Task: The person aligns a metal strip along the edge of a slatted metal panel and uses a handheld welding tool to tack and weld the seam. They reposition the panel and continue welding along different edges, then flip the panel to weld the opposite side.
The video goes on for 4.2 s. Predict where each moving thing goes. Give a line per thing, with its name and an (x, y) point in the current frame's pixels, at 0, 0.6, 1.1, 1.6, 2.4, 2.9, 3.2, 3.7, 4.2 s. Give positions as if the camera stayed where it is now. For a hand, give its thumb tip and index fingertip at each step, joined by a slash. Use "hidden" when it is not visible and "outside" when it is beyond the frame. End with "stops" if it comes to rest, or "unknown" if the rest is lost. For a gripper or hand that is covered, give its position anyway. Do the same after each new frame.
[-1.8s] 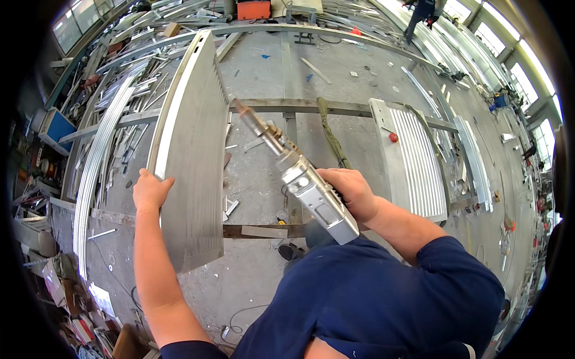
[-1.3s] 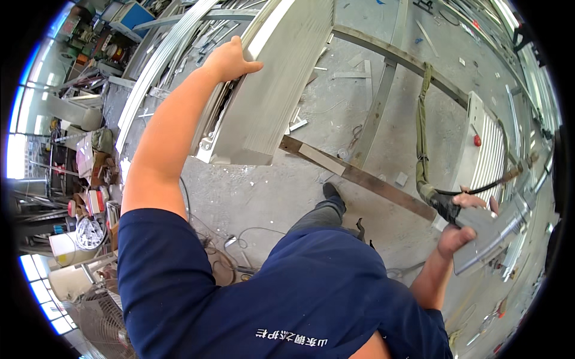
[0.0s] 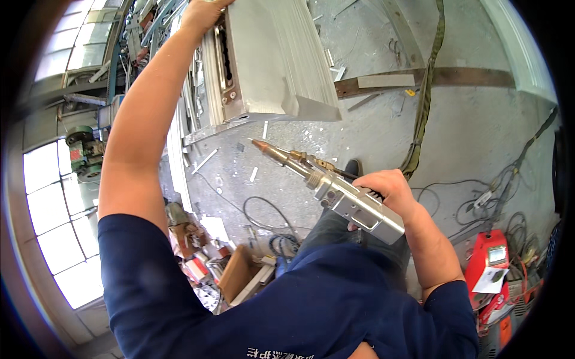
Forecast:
handheld laser welding gun: (349, 197) (321, 184) (316, 180) (315, 178) (315, 178) (387, 203) (500, 180) hidden hidden
large slatted metal panel with edge strip: (274, 49) (270, 49) (272, 49) (273, 48) (270, 46) (261, 43) (263, 33) (273, 7) (268, 8)
left hand: outside/(217, 14) outside/(219, 7) outside/(221, 11) outside/(225, 6) outside/(223, 10) outside/(217, 15) outside/(209, 13) (229, 17)/(210, 20) (234, 20)/(205, 29)
right hand: (352, 214)/(354, 188) (331, 193)/(329, 175) (328, 189)/(326, 172) (326, 185)/(326, 170) (328, 182)/(326, 170) (387, 214)/(391, 192) (475, 220)/(476, 166) unknown

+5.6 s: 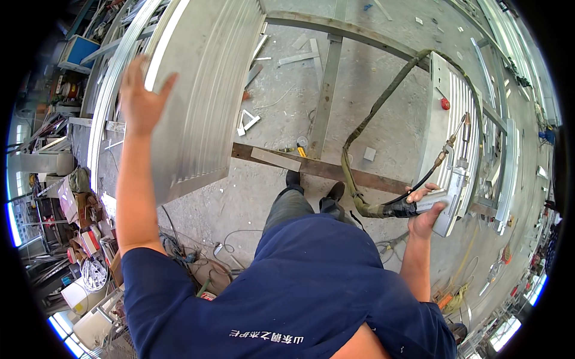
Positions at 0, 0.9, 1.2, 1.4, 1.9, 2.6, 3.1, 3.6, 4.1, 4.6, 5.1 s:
handheld laser welding gun: (452, 193) (448, 201) (445, 178) (440, 176) (457, 184) (520, 243) (445, 204) (446, 167) (431, 157) (428, 153) (435, 147)
large slatted metal panel with edge strip: (199, 90) (199, 90) (199, 90) (199, 90) (199, 90) (199, 90) (206, 62) (213, 52) (219, 44) (213, 40) (226, 26)
short flat metal strip: (276, 160) (283, 161) (301, 122) (309, 113) hidden hidden hidden hidden hidden hidden hidden
left hand: (173, 73)/(147, 55) (291, 153)/(280, 166) (286, 136)/(285, 139) (277, 129)/(269, 120) (202, 46)/(187, 28) (185, 70)/(172, 49) (156, 93)/(130, 81) (158, 92)/(122, 92) (154, 99)/(116, 103) (142, 106)/(114, 114) (162, 96)/(126, 110)
right hand: (442, 208)/(427, 184) (446, 222)/(430, 200) (437, 210)/(419, 188) (429, 205)/(414, 184) (438, 195)/(421, 170) (524, 262)/(527, 254) (435, 218)/(441, 213) (434, 184)/(443, 177) (418, 171)/(426, 168) (417, 168)/(423, 166) (411, 167)/(423, 166)

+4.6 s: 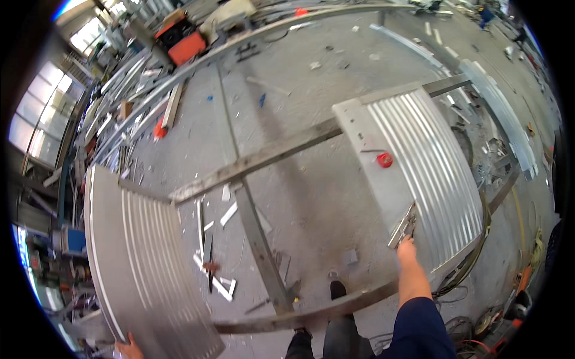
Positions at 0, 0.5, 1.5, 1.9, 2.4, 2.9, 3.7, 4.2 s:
large slatted metal panel with edge strip: (144, 269) (143, 258) (151, 279) (146, 276) (133, 249) (124, 262) (140, 292) (151, 306)
left hand: (131, 336)/(119, 342) (136, 332)/(124, 339) (138, 323)/(121, 308) (134, 320)/(122, 308) (135, 308)/(134, 307) (130, 322)/(132, 323) (127, 316)/(122, 303) (129, 325)/(119, 316)
right hand: (404, 245)/(411, 235) (390, 261)/(405, 246) (347, 347)/(360, 342) (341, 358)/(350, 357) (323, 358)/(329, 358) outside outside outside

